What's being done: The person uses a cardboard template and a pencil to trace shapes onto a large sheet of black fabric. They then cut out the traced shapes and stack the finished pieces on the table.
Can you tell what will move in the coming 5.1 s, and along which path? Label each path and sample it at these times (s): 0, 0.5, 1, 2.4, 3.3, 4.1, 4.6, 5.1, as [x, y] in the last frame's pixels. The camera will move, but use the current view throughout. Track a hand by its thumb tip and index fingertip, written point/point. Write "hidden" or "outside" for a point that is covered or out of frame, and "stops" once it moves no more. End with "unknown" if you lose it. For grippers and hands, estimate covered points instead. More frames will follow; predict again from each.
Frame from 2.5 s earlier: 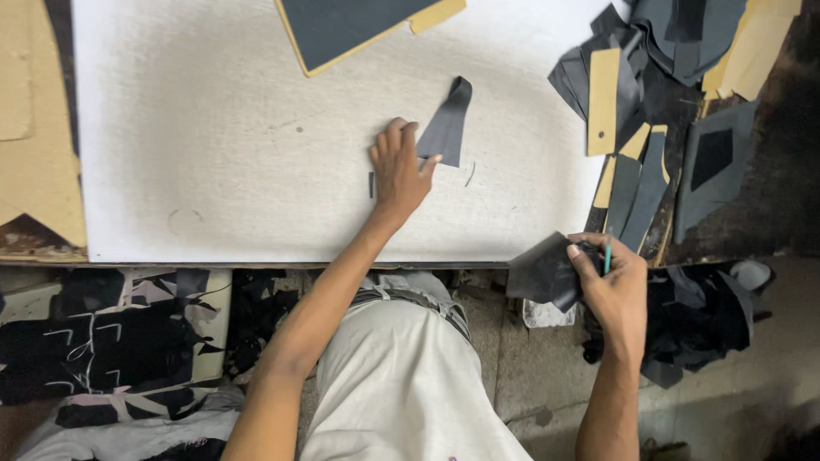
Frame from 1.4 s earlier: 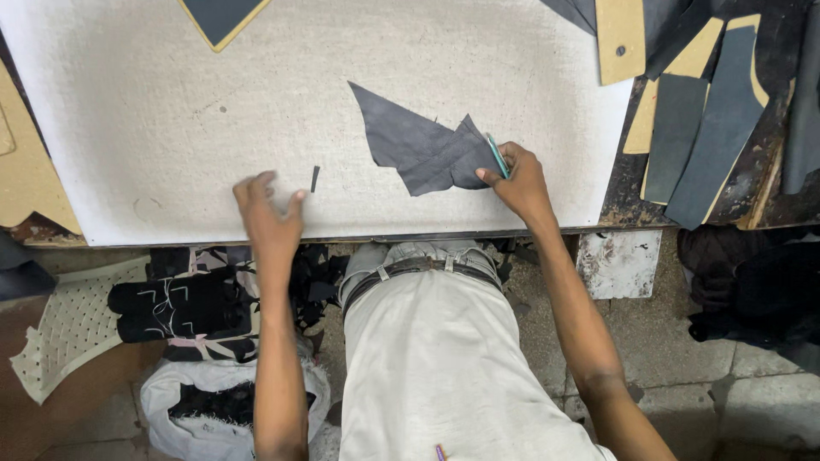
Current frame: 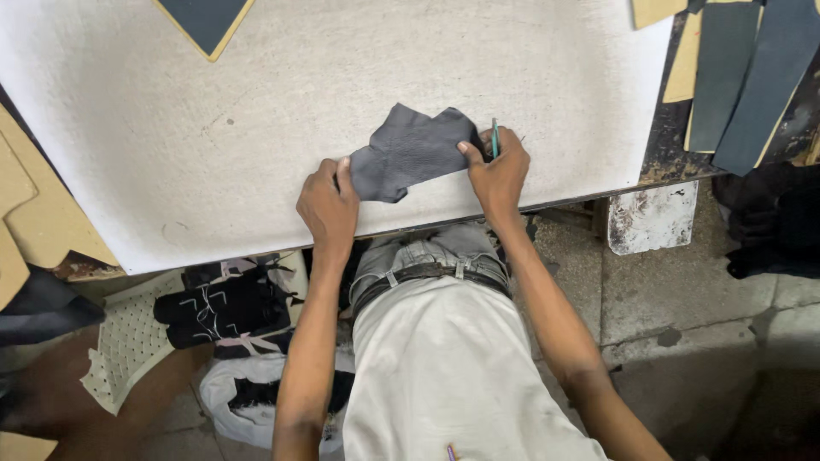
irregular black fabric piece: [410, 151] [370, 140] [363, 140] [358, 136] [350, 143] [371, 139] [365, 152] [359, 165]
rectangular cardboard template with hole: [656, 9] [656, 9] [656, 9] [363, 152] [368, 154] [378, 154] [390, 155] [400, 155]
teal pencil-like cutting tool: [495, 140] [476, 139] [641, 24] [465, 152] hidden [454, 196] [336, 196] [338, 212]
left hand: [346, 161]/[341, 174] [306, 146]/[292, 147] [495, 171]/[476, 110] [325, 185]/[321, 157] [422, 207]/[404, 157] [405, 192]/[420, 138] unknown
right hand: [461, 145]/[481, 147] [449, 133]/[453, 134] [619, 9]/[622, 4] [436, 152]/[442, 136] [415, 134]/[396, 119] [459, 190]/[456, 173] [336, 196]/[331, 176] [340, 218]/[334, 192]

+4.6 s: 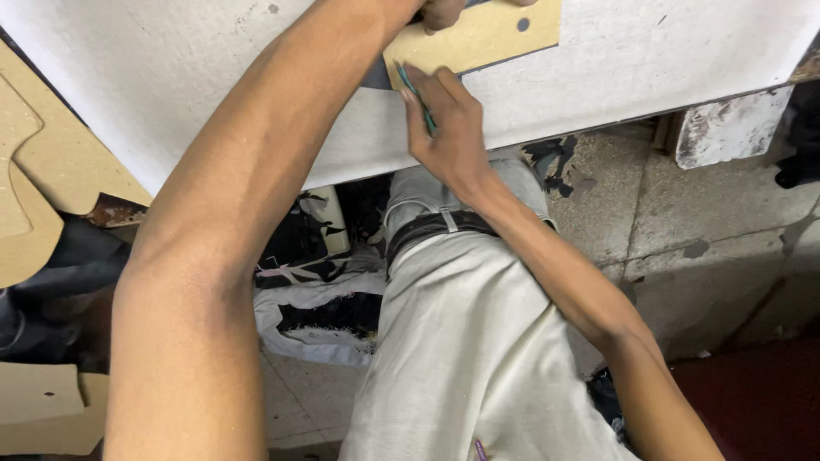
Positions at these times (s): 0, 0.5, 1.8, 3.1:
irregular black fabric piece: [462, 30] [452, 50] outside hidden
rectangular cardboard template with hole: [472, 40] [485, 40] [560, 74] outside
teal pencil-like cutting tool: [416, 97] [412, 119] [696, 69] outside
right hand: [416, 97]/[411, 69] [415, 127]/[408, 93] [697, 64]/[695, 50] outside

